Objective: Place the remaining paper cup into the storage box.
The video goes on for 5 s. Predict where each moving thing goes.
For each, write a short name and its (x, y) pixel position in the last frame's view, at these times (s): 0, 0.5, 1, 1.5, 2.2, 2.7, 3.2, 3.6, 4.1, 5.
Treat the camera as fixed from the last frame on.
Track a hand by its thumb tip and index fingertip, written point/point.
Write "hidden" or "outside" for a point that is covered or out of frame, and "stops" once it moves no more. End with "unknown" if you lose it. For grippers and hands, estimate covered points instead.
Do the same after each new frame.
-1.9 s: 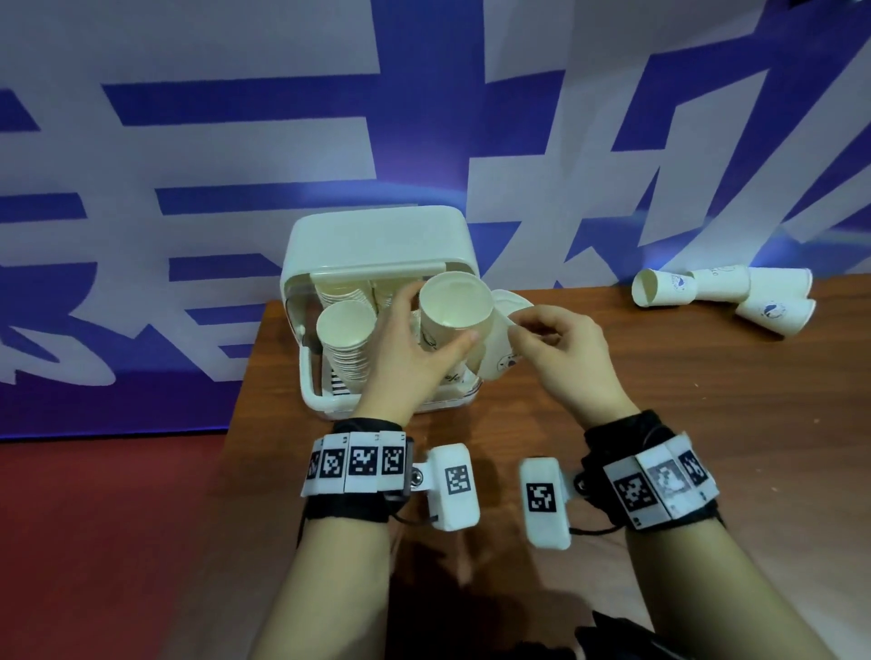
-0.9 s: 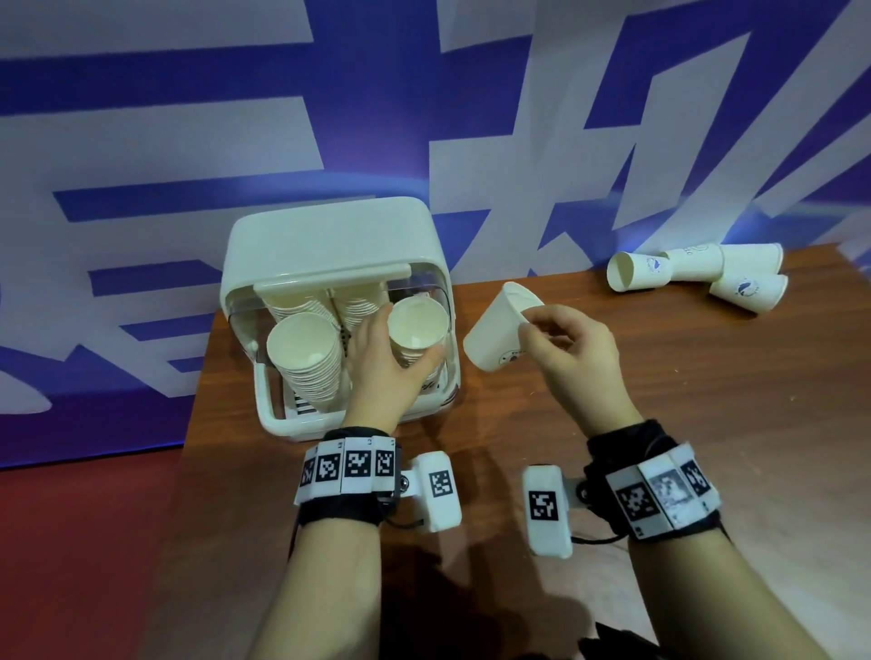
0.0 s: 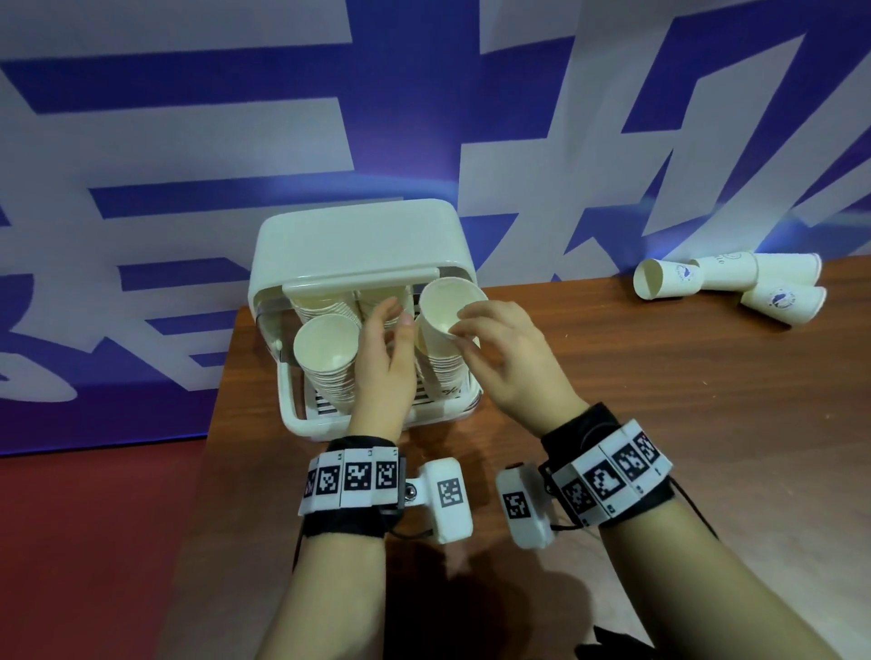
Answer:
paper cup with blue logo: (668, 279) (668, 279) (668, 279) (668, 279) (668, 279) (668, 279) (671, 278) (674, 285) (679, 298) (631, 338)
paper cup with blue logo: (785, 301) (785, 301) (785, 301) (785, 301) (785, 301) (785, 301) (786, 298) (791, 298) (804, 317) (724, 350)
left hand: (404, 312)/(396, 294) (407, 323)/(409, 298) (412, 327)/(418, 314) (432, 317)/(417, 291) (671, 298)/(675, 271) (675, 280)/(662, 273) (674, 281)/(651, 271) (665, 287)/(667, 283) (682, 300)/(678, 296) (643, 341)/(638, 348)
right hand: (460, 340)/(454, 335) (445, 351)/(451, 338) (444, 347)/(461, 302) (498, 351)/(507, 302) (773, 330)/(775, 302) (844, 311)/(834, 303) (805, 306)/(814, 301) (802, 308)/(798, 308) (821, 322)/(820, 320) (745, 342)/(753, 348)

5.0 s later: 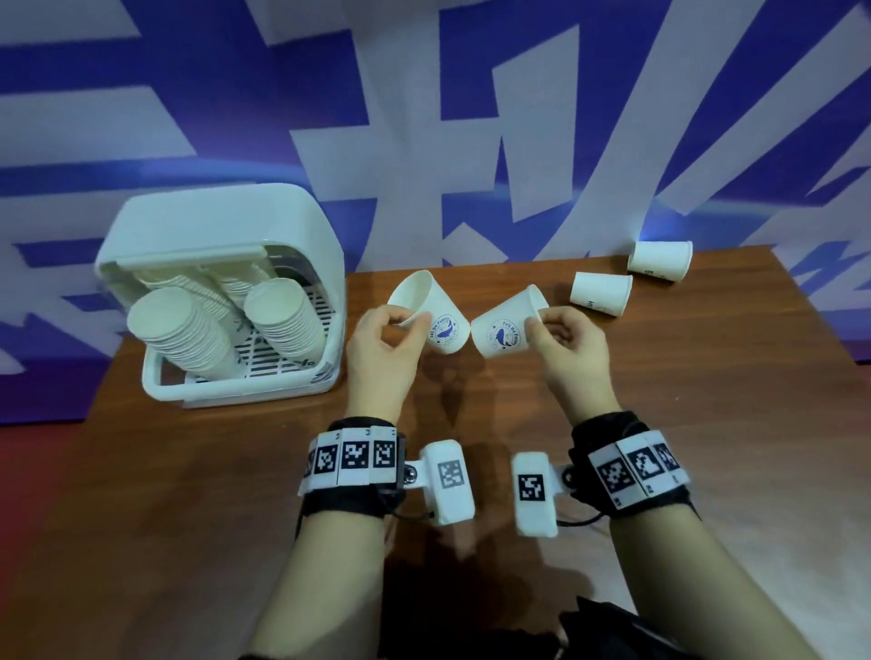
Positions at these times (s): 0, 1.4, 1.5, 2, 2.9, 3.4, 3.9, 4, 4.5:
paper cup with blue logo: (431, 312) (233, 272) (249, 281) (272, 290) hidden hidden hidden hidden hidden
paper cup with blue logo: (509, 324) (320, 303) (321, 302) (319, 305) (248, 272) (257, 290) (269, 301) (272, 300) hidden
left hand: (426, 313)/(419, 319) (220, 293)/(215, 294) (239, 309)/(235, 308) (253, 307)/(255, 320) (222, 298)/(231, 286) (229, 285)/(230, 260) (247, 302)/(258, 279) (254, 302)/(261, 280) (251, 292)/(251, 274)
right hand: (528, 317)/(529, 321) (340, 298)/(338, 303) (339, 298)/(337, 304) (339, 301)/(334, 308) (261, 287)/(266, 286) (253, 314)/(259, 316) (262, 317)/(287, 277) (263, 316)/(291, 276) (304, 322)/(317, 281)

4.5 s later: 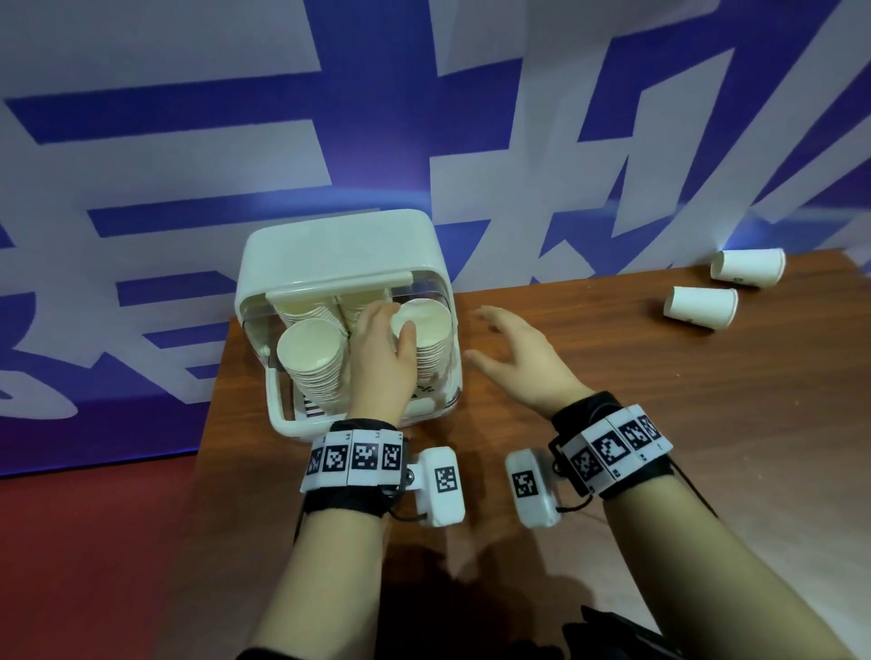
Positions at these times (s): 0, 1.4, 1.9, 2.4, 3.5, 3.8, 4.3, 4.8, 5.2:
paper cup with smiley print: (701, 306) (753, 291) (726, 300) (707, 309) (674, 329) (606, 352) (472, 343) (297, 316) (280, 330)
white paper cup with dark print: (749, 267) (749, 267) (749, 267) (745, 271) (747, 337) (693, 344) (577, 324) (470, 281) (433, 300)
left hand: (406, 320)/(395, 301) (736, 307)/(724, 276) (729, 317)/(725, 272) (709, 324)/(706, 282) (700, 336)/(639, 287) (637, 354)/(565, 313) (499, 348)/(435, 321) (341, 322)/(252, 297) (319, 338)/(237, 314)
right hand: (468, 347)/(472, 305) (816, 306)/(811, 294) (779, 286)/(791, 274) (759, 282)/(762, 278) (771, 323)/(780, 337) (716, 332)/(715, 342) (597, 319)/(590, 327) (486, 288)/(482, 296) (431, 321)/(427, 325)

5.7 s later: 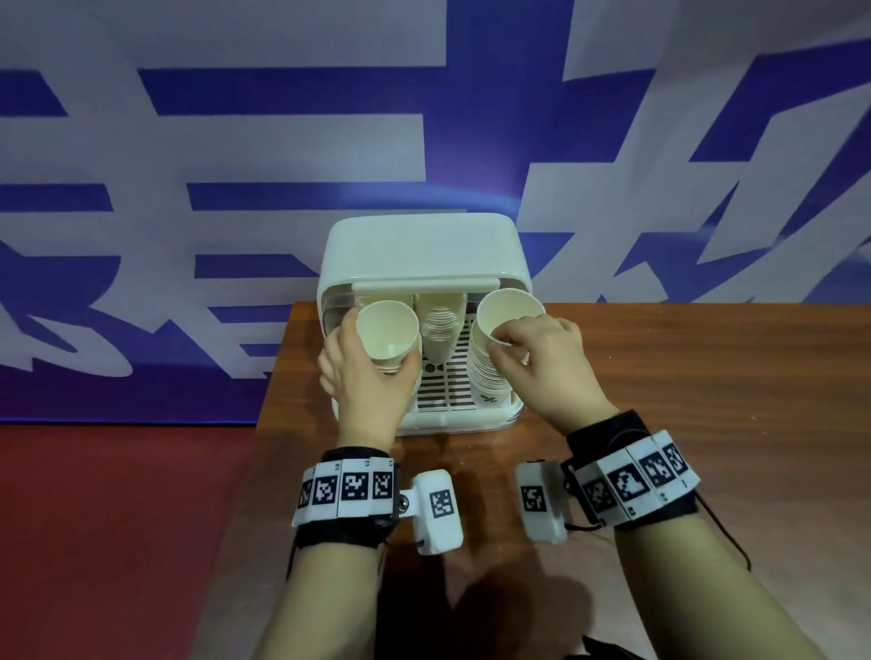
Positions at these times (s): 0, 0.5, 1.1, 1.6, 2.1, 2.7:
white paper cup with dark print: (506, 324) (499, 331) (498, 334) (501, 335) (488, 330) (461, 328)
stack of nested paper cups: (489, 365) (489, 365) (489, 365) (498, 363) (485, 356) (460, 350)
left hand: (415, 349)/(357, 307) (419, 344)/(361, 312) (423, 344)/(345, 311) (485, 353)/(475, 316) (486, 363)/(462, 328) (456, 363)/(445, 349)
right hand: (493, 337)/(493, 351) (480, 345)/(491, 363) (481, 354)/(489, 340) (516, 348)/(520, 330) (489, 378)/(500, 331) (465, 378)/(475, 325)

